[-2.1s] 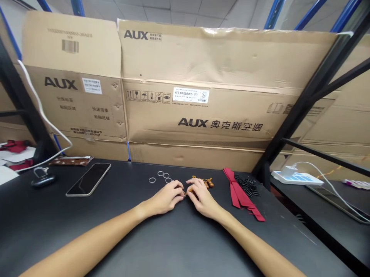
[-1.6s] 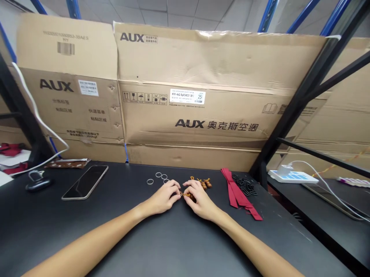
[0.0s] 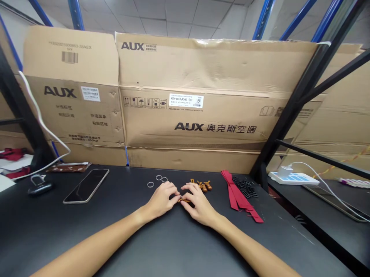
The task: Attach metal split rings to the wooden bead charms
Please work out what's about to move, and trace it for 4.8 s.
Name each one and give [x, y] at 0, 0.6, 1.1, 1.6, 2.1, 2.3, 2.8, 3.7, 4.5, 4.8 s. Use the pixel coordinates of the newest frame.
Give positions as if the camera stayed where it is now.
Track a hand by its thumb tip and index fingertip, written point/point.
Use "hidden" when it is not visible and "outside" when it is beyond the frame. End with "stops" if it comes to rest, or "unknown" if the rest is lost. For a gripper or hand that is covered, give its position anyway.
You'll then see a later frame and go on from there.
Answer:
metal split ring: [179, 199] [179, 198] [178, 198] [177, 194] [180, 193] [175, 192] [167, 184] stops
wooden bead charm: [186, 201] [183, 199] [181, 200] [181, 198] [179, 201] [185, 195] [195, 198] hidden hidden hidden
bunch of wooden bead charms: [203, 185] [203, 185] [203, 185] [203, 185] [203, 185] [203, 185] [196, 186] [191, 181] [193, 180] [193, 179]
left hand: [180, 195]/[179, 198] [179, 194]/[178, 195] [178, 194]/[177, 196] [176, 191]/[174, 195] [181, 192]/[177, 198] [175, 191]/[172, 196] [171, 192]/[171, 178] [167, 187]/[169, 178] [163, 184]/[165, 177] [166, 185]/[167, 180]
right hand: [183, 202]/[183, 204] [185, 201]/[180, 202] [183, 202]/[180, 203] [184, 200]/[181, 201] [184, 201]/[180, 201] [188, 197]/[185, 198] [185, 197]/[190, 182] [187, 188]/[185, 183] [191, 186]/[188, 181] [191, 186]/[188, 181]

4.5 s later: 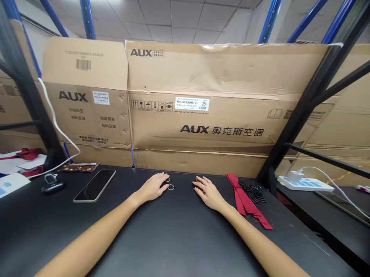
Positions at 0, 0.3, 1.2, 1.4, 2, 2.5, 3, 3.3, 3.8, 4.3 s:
metal split ring: [171, 187] [172, 187] hidden hidden [166, 179] [166, 179] [166, 179] [166, 179] [166, 179] [175, 182]
left hand: [168, 185]/[170, 178] [171, 187]/[172, 181] [169, 186]/[170, 187] [166, 183]/[169, 182] [179, 198]/[182, 189] [179, 198]/[182, 189] unknown
right hand: [196, 188]/[193, 183] [196, 188]/[193, 183] [197, 190]/[193, 187] [200, 188]/[195, 185] [184, 206]/[181, 190] stops

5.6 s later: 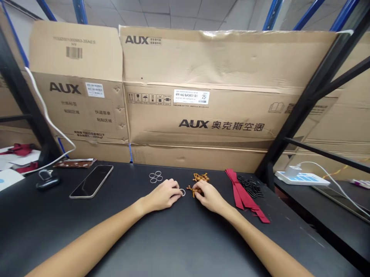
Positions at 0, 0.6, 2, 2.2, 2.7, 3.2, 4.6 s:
right hand: [197, 192]/[194, 191] [195, 194]/[192, 193] [193, 194]/[192, 195] [192, 194]/[191, 196] [187, 197]/[189, 197] [186, 197]/[190, 198] [189, 196]/[187, 198]

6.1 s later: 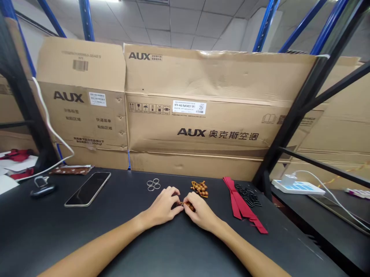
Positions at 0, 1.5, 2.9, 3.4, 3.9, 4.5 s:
metal split ring: [182, 203] [183, 203] [180, 203] [178, 179] stops
wooden bead charm: [190, 206] [192, 203] [183, 197] [181, 176] stops
left hand: [182, 207]/[179, 208] [182, 207]/[180, 208] [182, 207]/[176, 210] [178, 205]/[180, 195] [179, 207]/[179, 194] [180, 206]/[178, 193]
right hand: [187, 204]/[186, 208] [187, 202]/[186, 204] [186, 205]/[189, 212] [183, 210]/[180, 197] stops

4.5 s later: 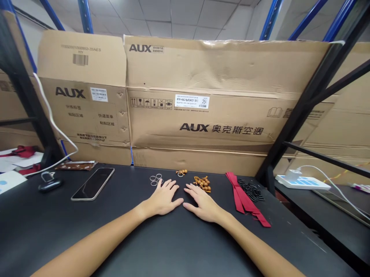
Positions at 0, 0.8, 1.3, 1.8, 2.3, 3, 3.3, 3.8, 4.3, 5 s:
metal split ring: [160, 182] [172, 189] [181, 193] [180, 193] [185, 198] [186, 197] [186, 197] [185, 196] [180, 192] [181, 193]
wooden bead charm: [206, 189] [206, 189] [206, 189] [206, 189] [206, 189] [206, 189] [206, 189] [206, 189] [204, 188] [198, 196]
left hand: [182, 200]/[180, 188] [179, 197]/[184, 193] [178, 194]/[181, 196] [181, 193]/[180, 199] [185, 197]/[183, 202] [188, 200]/[186, 205] [187, 199]/[186, 204] [187, 198]/[186, 202] [183, 196]/[182, 199] [183, 197]/[182, 200]
right hand: [185, 205]/[184, 190] [185, 205]/[184, 190] [186, 205]/[184, 192] [186, 201]/[182, 197] [187, 196]/[185, 198] [189, 196]/[189, 198] [189, 196]/[189, 198] [190, 195]/[190, 196] [208, 190]/[204, 190] [199, 196]/[193, 195]

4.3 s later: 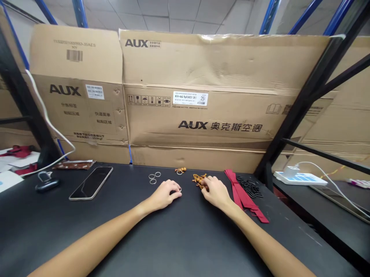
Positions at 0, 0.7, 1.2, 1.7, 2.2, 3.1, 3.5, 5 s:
metal split ring: [179, 189] [180, 190] [180, 190] [181, 193] [183, 195] stops
wooden bead charm: [203, 185] [197, 194] [194, 194] [189, 195] stops
left hand: [182, 194]/[181, 197] [182, 194]/[181, 198] [182, 195]/[181, 197] [183, 196]/[182, 199] [184, 198]/[183, 201] [185, 200]/[185, 202] [184, 203]/[186, 204] [183, 199]/[183, 201]
right hand: [207, 188]/[203, 187] [198, 193]/[192, 192] [195, 195]/[194, 196] [189, 195]/[190, 197] stops

